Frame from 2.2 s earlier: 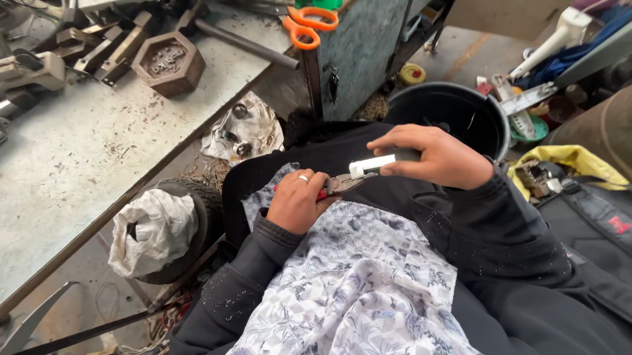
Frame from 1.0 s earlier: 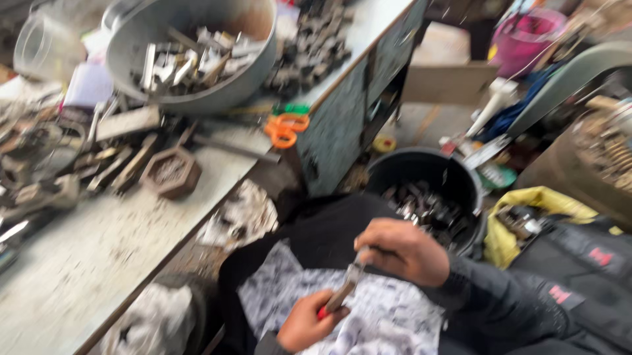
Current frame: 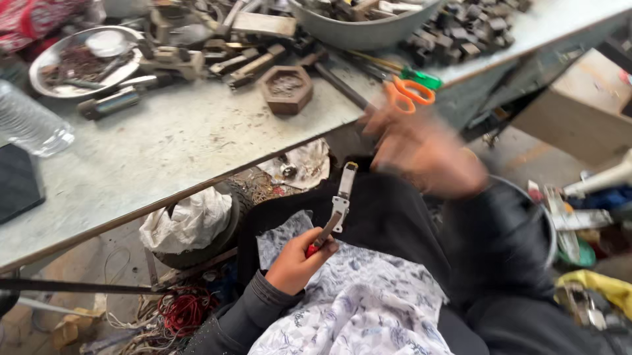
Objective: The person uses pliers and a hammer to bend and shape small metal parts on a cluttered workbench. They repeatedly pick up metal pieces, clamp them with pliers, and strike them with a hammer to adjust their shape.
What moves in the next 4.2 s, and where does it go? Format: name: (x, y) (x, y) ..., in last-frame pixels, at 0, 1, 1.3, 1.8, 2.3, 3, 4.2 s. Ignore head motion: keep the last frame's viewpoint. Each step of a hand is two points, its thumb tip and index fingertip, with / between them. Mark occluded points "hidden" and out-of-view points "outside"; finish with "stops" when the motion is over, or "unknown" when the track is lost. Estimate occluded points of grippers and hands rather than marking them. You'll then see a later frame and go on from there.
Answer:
red-handled pliers: (322, 238) (312, 234) (321, 265) (326, 239) (315, 250) (357, 259) (290, 272)
left hand: (333, 250)/(329, 251) (327, 240)/(332, 240) (338, 254)/(339, 252) (333, 255)/(332, 244) (324, 269)/(328, 248) (363, 271)/(370, 243) (303, 287)/(290, 272)
right hand: (391, 165)/(380, 136) (344, 213)/(335, 179) (321, 240)/(308, 229) (343, 219)/(330, 211) (359, 204)/(359, 168) (433, 250)/(439, 205) (348, 268)/(349, 236)

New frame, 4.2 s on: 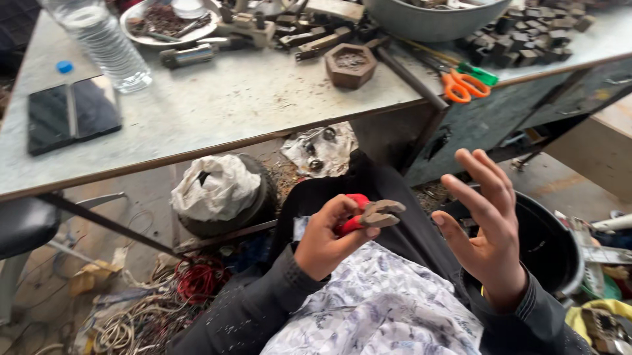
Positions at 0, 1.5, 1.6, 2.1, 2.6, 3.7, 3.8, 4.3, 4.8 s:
red-handled pliers: (363, 215) (308, 180) (305, 186) (307, 191) (367, 214) (317, 213) (315, 212) (315, 215) (357, 198)
tarnished metal latch with faceplate: (301, 37) (295, 46) (296, 46) (399, 93) (467, 200) (418, 222) (409, 216) (416, 207) (437, 218)
left hand: (375, 231)/(363, 216) (324, 189)/(315, 186) (326, 193)/(314, 190) (322, 202)/(315, 194) (375, 230)/(370, 216) (326, 220)/(327, 202) (330, 229)/(332, 214) (329, 231)/(326, 216) (362, 216)/(363, 206)
right hand: (434, 215)/(450, 179) (305, 64)/(288, 40) (304, 64)/(285, 40) (380, 112)/(392, 90) (419, 225)/(417, 190) (392, 246)/(383, 215) (386, 238)/(378, 211) (388, 233)/(384, 200) outside

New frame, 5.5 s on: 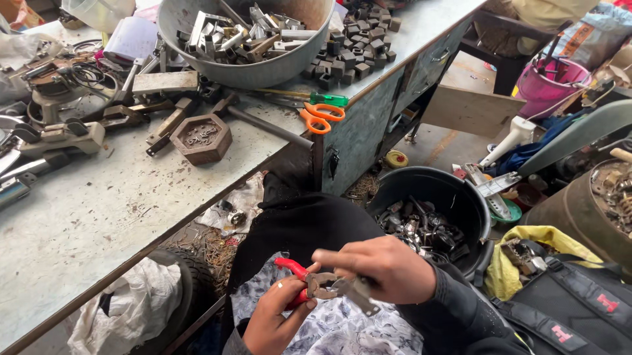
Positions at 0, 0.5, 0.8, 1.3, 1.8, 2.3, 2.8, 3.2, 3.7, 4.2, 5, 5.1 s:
red-handled pliers: (306, 282) (308, 275) (310, 292) (297, 306) (295, 305) (323, 244) (332, 257) (334, 247) (331, 226) (335, 229) (328, 242) (320, 248)
tarnished metal latch with faceplate: (357, 294) (358, 295) (358, 295) (335, 295) (347, 283) (403, 219) (415, 286) (414, 255) (400, 200) (398, 195) (388, 209) (381, 215)
left hand: (316, 303)/(313, 288) (318, 297)/(317, 281) (318, 316)/(319, 298) (271, 322)/(294, 329) (273, 314)/(279, 315) (262, 278)/(258, 261) (287, 278)/(279, 265) (302, 276)/(300, 257) (302, 272)/(307, 250) (293, 255)/(315, 256) (297, 282)/(293, 259) (308, 290)/(294, 254)
right hand: (350, 283)/(323, 254) (431, 263)/(445, 237) (359, 295)/(328, 284) (323, 305)/(311, 293) (327, 294)/(317, 280) (361, 225)/(366, 216) (368, 276)/(374, 253) (367, 245)/(373, 231) (368, 205)/(369, 203) (369, 206)/(367, 203) (362, 223)/(357, 214) (355, 229)/(350, 220)

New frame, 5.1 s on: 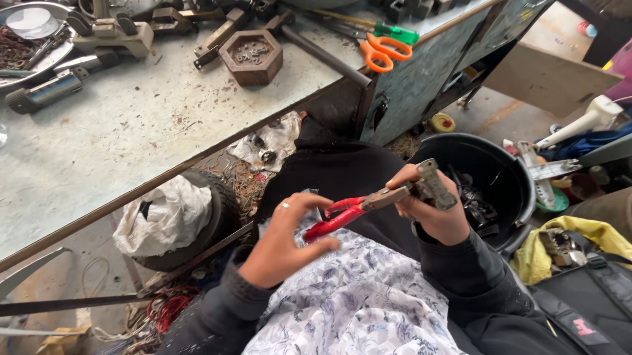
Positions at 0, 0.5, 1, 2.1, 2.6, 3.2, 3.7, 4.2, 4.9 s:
red-handled pliers: (355, 208) (345, 213) (327, 192) (325, 199) (306, 210) (316, 221) (333, 228) (329, 221) (325, 218)
tarnished metal latch with faceplate: (432, 184) (395, 167) (389, 158) (383, 173) (431, 151) (406, 149) (390, 174) (370, 165) (346, 164)
left hand: (336, 248)/(326, 208) (348, 241)/(350, 232) (328, 219)/(322, 196) (327, 228)/(323, 206) (313, 245)/(322, 221) (321, 256)/(334, 234) (329, 257)/(340, 244) (331, 241)/(333, 237) (326, 228)/(341, 239)
right hand: (398, 194)/(394, 184) (381, 200)/(383, 149) (385, 184)/(388, 148) (386, 193)/(386, 163) (430, 173)/(426, 144) (415, 163)/(403, 150) (405, 189)/(390, 166) (391, 178)/(375, 158) (365, 170)/(356, 158)

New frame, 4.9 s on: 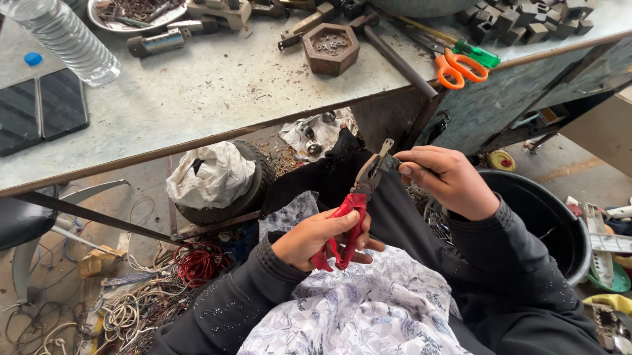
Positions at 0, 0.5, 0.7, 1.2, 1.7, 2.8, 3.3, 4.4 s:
red-handled pliers: (354, 204) (281, 53) (288, 40) (285, 60) (280, 69) stops
dark-handled hammer: (395, 58) (395, 58) (391, 42) (393, 42) outside outside hidden (366, 40)
tarnished metal latch with faceplate: (386, 160) outside (329, 7) (333, 39) (322, 42) stops
left hand: (352, 212)/(363, 228) (275, 53)/(292, 77) (287, 43)/(289, 64) (285, 66)/(276, 60) (276, 69)/(266, 64) (275, 63)/(267, 63) stops
right hand: (403, 170)/(397, 157) (411, 105)/(420, 81) (403, 85)/(413, 61) (411, 69)/(412, 43) (449, 33)/outside (391, 61)/(387, 37) (379, 82)/(370, 56) (385, 84)/(389, 47)

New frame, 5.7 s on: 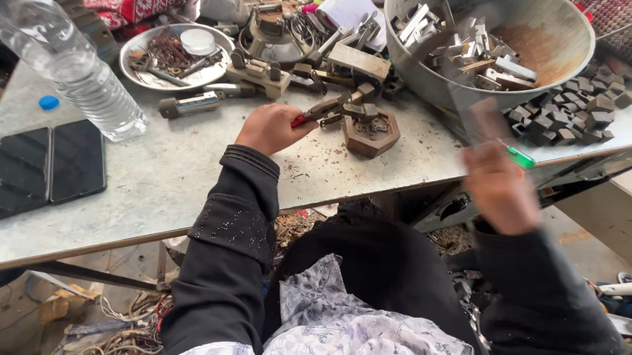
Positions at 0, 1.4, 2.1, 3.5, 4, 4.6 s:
red-handled pliers: (311, 115) (315, 124) (318, 127) (290, 91) (281, 83) (304, 109)
dark-handled hammer: (459, 94) (415, 128) (427, 138) stops
long brownish metal latch: (349, 102) (349, 102) (349, 102) (349, 102) (323, 101) (373, 123)
left hand: (315, 126)/(295, 127) (316, 129)/(304, 122) (319, 136)/(308, 125) (299, 105)/(300, 72) (297, 110)/(298, 71) (307, 122)/(320, 91)
right hand: (488, 155)/(500, 127) (420, 152)/(423, 125) (465, 136)/(486, 118) (417, 88)/(410, 65) (344, 93)/(338, 94) (383, 132)/(382, 117)

